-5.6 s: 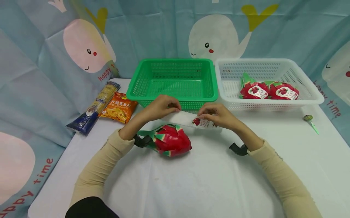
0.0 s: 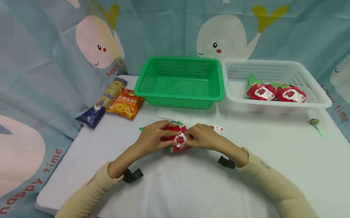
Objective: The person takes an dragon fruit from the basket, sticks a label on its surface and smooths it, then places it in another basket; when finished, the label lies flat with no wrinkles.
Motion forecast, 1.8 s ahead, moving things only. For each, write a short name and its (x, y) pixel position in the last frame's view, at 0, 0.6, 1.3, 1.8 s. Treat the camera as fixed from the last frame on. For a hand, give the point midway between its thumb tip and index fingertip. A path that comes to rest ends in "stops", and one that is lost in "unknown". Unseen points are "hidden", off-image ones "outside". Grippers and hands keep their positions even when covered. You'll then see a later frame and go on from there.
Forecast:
left hand: (175, 140) (177, 140) (144, 104) (136, 94)
right hand: (185, 145) (193, 148) (163, 136) (159, 134)

